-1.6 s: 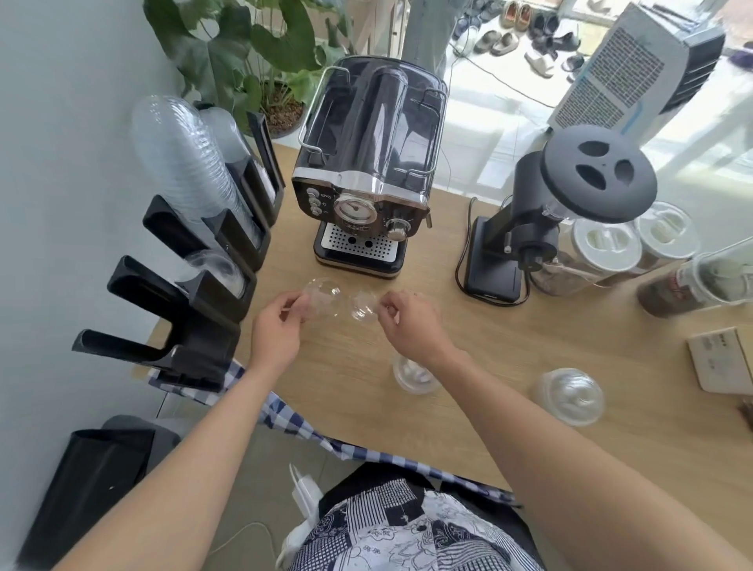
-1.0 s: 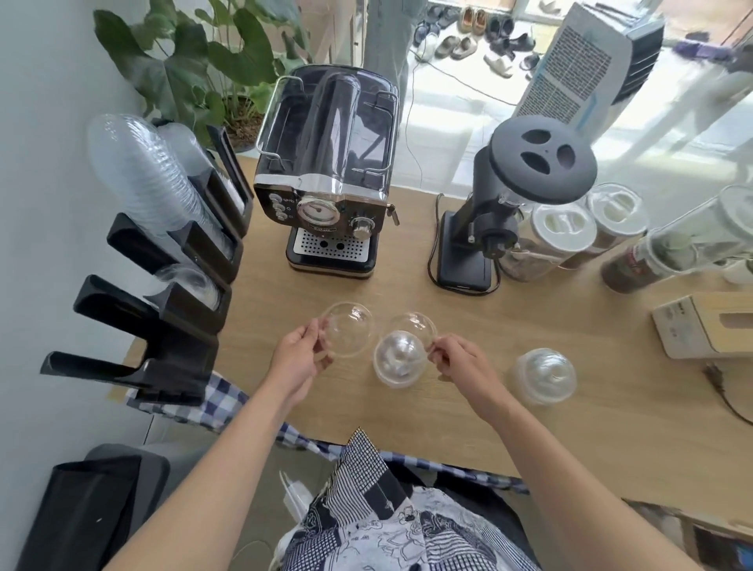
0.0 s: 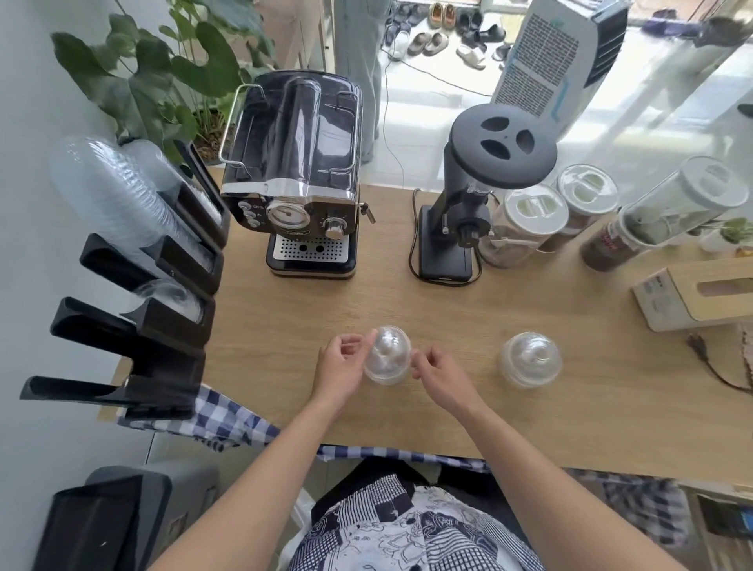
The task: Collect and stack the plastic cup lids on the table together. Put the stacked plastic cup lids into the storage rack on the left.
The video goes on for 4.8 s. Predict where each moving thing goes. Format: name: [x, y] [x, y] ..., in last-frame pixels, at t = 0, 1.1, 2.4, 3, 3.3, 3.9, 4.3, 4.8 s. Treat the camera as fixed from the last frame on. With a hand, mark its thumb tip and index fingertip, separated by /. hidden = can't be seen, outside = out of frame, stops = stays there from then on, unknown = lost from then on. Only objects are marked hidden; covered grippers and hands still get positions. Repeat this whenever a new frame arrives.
stack of clear plastic dome lids: [387, 359] [378, 376] [299, 384] [292, 383] [289, 386] [281, 385] [252, 343] [110, 310]
stack of clear plastic dome lids: [531, 359] [459, 353] [343, 337] stops
left hand: [373, 328]/[363, 336] [380, 359]/[354, 353] [295, 366]/[287, 362] [275, 366]/[269, 364] [274, 368]/[263, 364] [267, 369]/[272, 364] [223, 324]/[241, 309] [46, 287]/[99, 264]
right hand: [415, 350]/[416, 366] [445, 373]/[463, 327] [312, 367]/[318, 389] [298, 368]/[317, 375] [296, 371]/[310, 381] [282, 366]/[305, 378] [250, 327]/[292, 332] [123, 286]/[162, 296]

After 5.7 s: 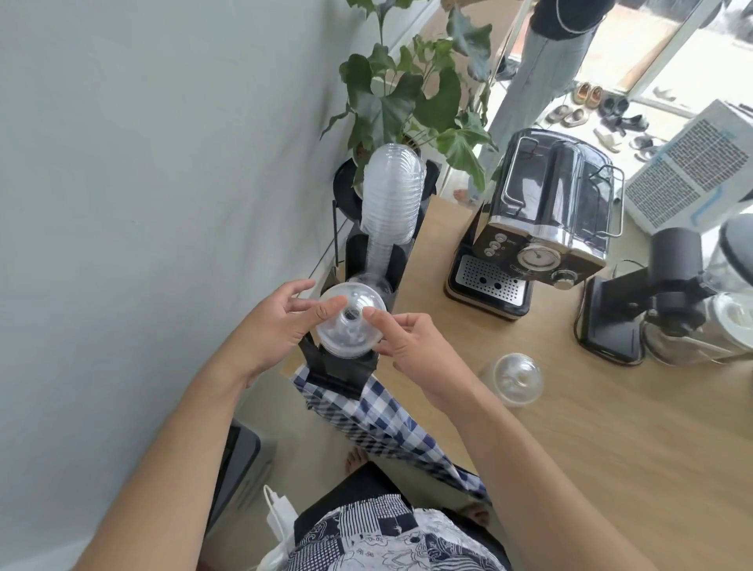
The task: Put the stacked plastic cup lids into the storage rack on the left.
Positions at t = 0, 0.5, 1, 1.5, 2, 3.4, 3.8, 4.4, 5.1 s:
stack of clear plastic dome lids: [351, 319] [350, 339] [345, 342] [346, 348] stops
stack of clear plastic dome lids: [515, 379] [515, 379] [515, 379] [515, 379] [515, 379] [515, 379] [520, 382] [523, 381] [501, 345]
left hand: [342, 294]/[319, 276] [352, 324]/[333, 324] [343, 317]/[341, 334] [338, 324]/[338, 337] [344, 338]/[330, 335] [521, 319]/[509, 318] [539, 365]/[485, 361] [540, 366]/[484, 356] [515, 326]/[492, 317]
right hand: [367, 304]/[379, 320] [357, 327]/[362, 345] [352, 331]/[377, 347] [359, 341]/[377, 355] [358, 345]/[377, 355] [534, 338]/[531, 339] [538, 369]/[535, 376] [543, 369]/[530, 379] [523, 334]/[511, 342]

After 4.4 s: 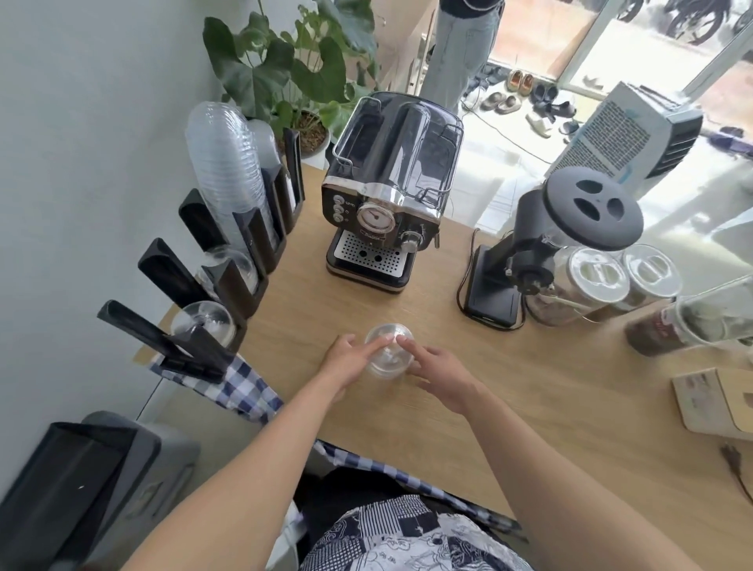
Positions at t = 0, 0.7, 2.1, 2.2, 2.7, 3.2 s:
stack of clear plastic dome lids: [389, 350] [336, 309] [146, 275] [144, 279] [179, 309] [190, 317]
left hand: [395, 331]/[359, 329] [332, 285]/[328, 282] [108, 257]/[144, 242] [105, 259]/[143, 246] [164, 291]/[150, 287] [182, 304]/[163, 300]
right hand: [397, 335]/[402, 348] [342, 294]/[362, 309] [181, 242]/[168, 285] [178, 247]/[172, 292] [174, 268]/[205, 314] [184, 280]/[220, 312]

